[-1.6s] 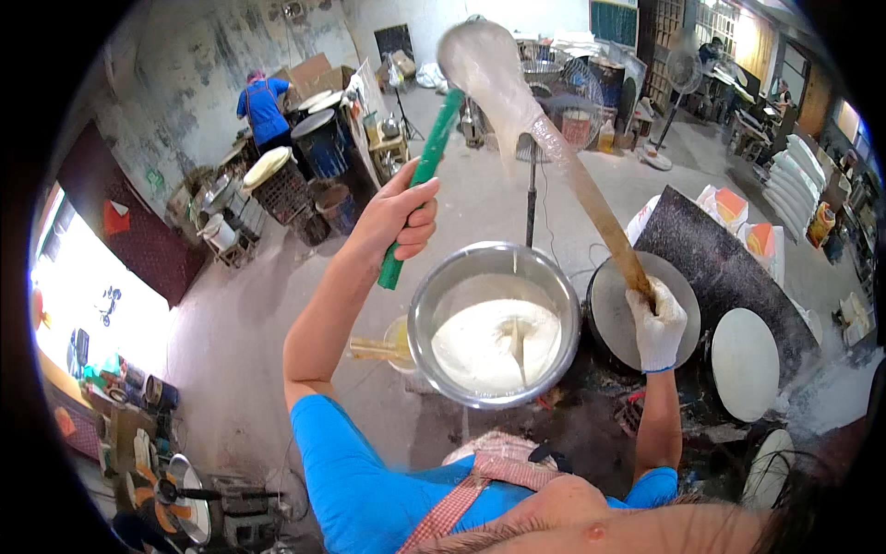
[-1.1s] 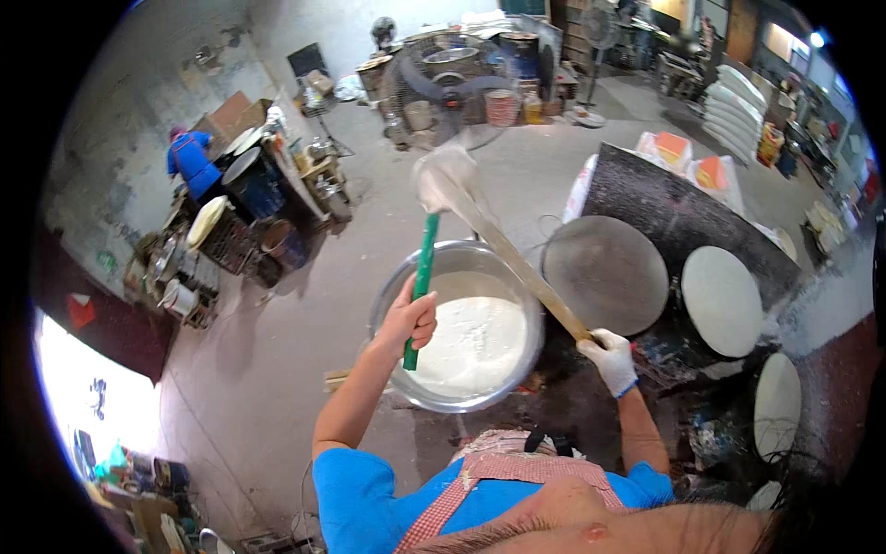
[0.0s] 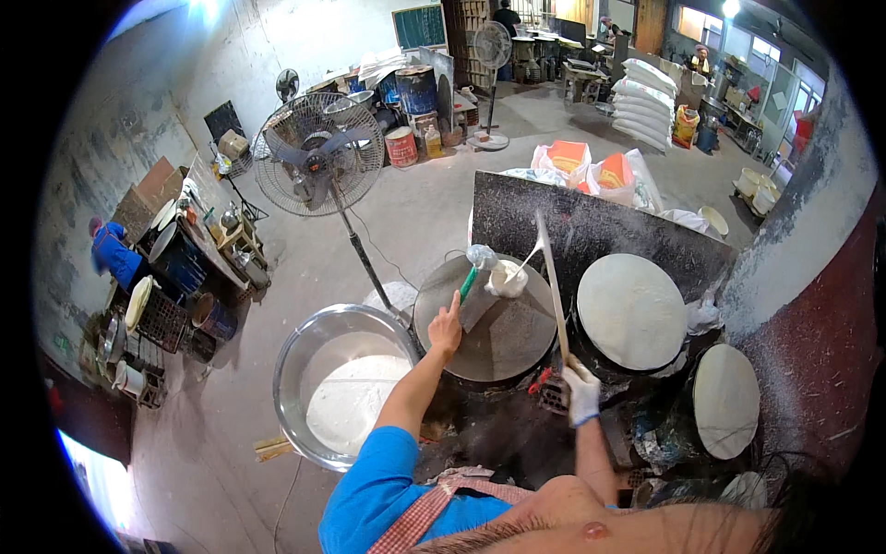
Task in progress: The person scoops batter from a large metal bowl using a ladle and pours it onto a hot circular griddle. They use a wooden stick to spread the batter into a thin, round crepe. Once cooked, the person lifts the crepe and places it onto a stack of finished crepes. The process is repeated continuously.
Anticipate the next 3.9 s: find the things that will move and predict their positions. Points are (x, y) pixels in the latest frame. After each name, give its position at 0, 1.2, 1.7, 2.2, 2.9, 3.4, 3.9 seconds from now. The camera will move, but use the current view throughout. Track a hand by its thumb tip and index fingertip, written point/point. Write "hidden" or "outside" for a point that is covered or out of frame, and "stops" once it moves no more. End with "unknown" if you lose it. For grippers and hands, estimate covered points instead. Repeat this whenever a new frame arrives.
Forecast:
green-handled metal ladle: (467, 287) (392, 393) (395, 395) (395, 403) (381, 424) (374, 431) (371, 442)
long flat wooden stick: (556, 298) (487, 309) (529, 294) (485, 318) (480, 284) (460, 308) (452, 324)
left hand: (455, 317)/(459, 289) (396, 428)/(386, 402) (404, 433)/(389, 407) (408, 437)/(389, 415) (403, 453)/(392, 447) (398, 460)/(388, 454) (396, 467)/(384, 464)
right hand: (562, 372)/(565, 361) (512, 357)/(515, 350) (539, 338)/(539, 333) (520, 344)/(516, 339) (525, 311)/(521, 306) (514, 316)/(506, 312) (516, 321)/(508, 317)

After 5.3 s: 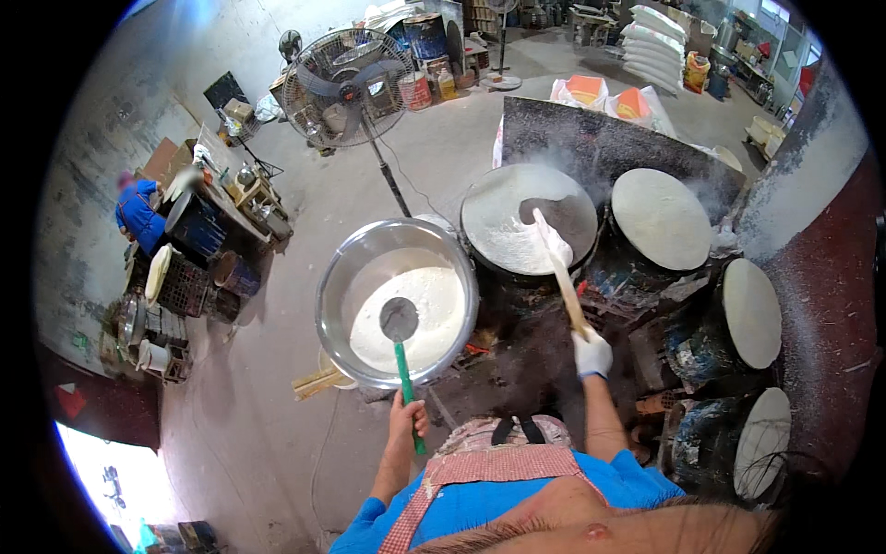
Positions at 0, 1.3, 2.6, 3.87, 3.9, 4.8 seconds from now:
green-handled metal ladle: (404, 371) (457, 336) (439, 332) (485, 308) (487, 308) (637, 368)
long flat wooden stick: (563, 277) (549, 281) (571, 231) (551, 264) (558, 274) (705, 419)
left hand: (422, 404)/(411, 387) (469, 370)/(464, 351) (448, 359)/(445, 343) (483, 325)/(496, 322) (483, 324)/(497, 322) (623, 361)/(613, 370)
right hand: (573, 332)/(580, 327) (583, 328)/(588, 320) (589, 264)/(593, 262) (587, 331)/(597, 326) (588, 332)/(598, 327) (669, 459)/(669, 463)

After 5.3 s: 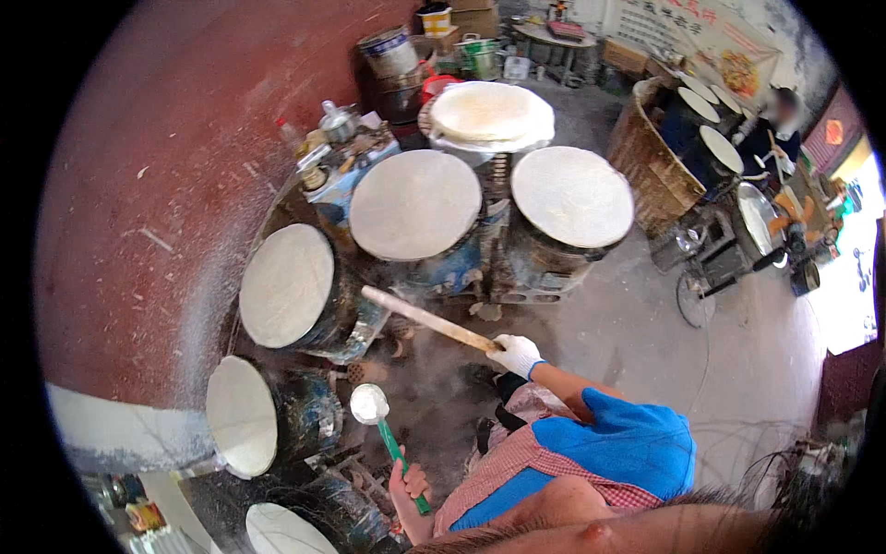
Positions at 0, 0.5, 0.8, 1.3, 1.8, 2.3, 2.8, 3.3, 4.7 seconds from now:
green-handled metal ladle: (392, 446) (462, 384) (518, 323) (567, 229) (555, 244) (543, 292) (568, 225) (553, 235) (531, 325)
long flat wooden stick: (435, 323) (597, 260) (629, 244) (612, 255) (611, 255) (611, 255) (607, 253) (617, 252) (617, 251)
left hand: (395, 463)/(399, 448) (463, 401)/(467, 389) (521, 340)/(524, 328) (579, 240)/(571, 239) (557, 254)/(560, 250) (544, 306)/(551, 298) (580, 234)/(573, 234) (555, 246)/(559, 240) (533, 340)/(540, 329)
right hand: (488, 355)/(494, 346) (619, 297)/(624, 287) (657, 299)/(661, 284) (645, 313)/(644, 299) (646, 308)/(647, 296) (648, 309)/(649, 295) (642, 309)/(643, 297) (651, 307)/(653, 294) (657, 300)/(659, 293)

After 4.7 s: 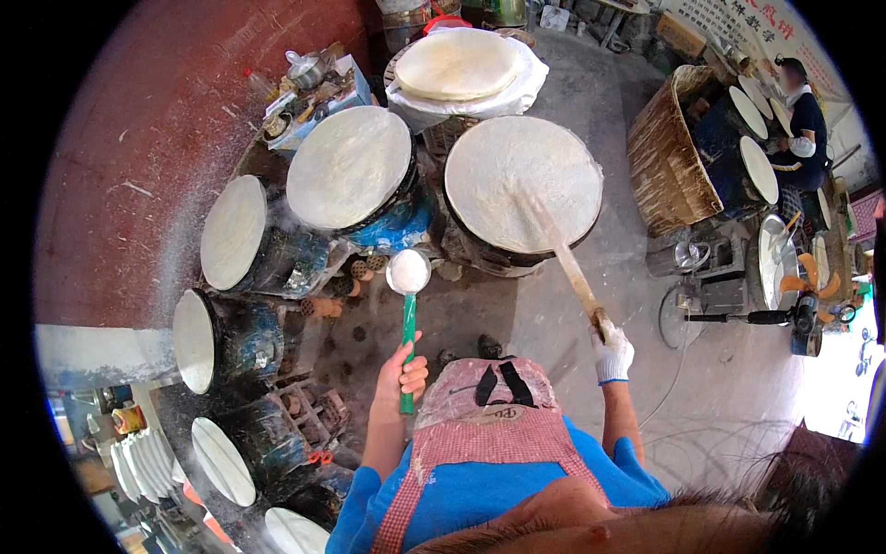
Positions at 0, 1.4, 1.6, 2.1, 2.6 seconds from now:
green-handled metal ladle: (410, 327) (324, 373) (307, 392) (313, 435) (420, 528)
long flat wooden stick: (565, 258) hidden (448, 148) (275, 338) (356, 495)
left hand: (405, 344)/(421, 333) (332, 385)/(337, 376) (316, 398)/(319, 394) (324, 439)/(320, 430) (416, 513)/(420, 516)
right hand: (594, 331)/(602, 322) (457, 203)/(465, 195) (447, 209)/(459, 198) (333, 323)/(328, 316) (350, 441)/(335, 447)

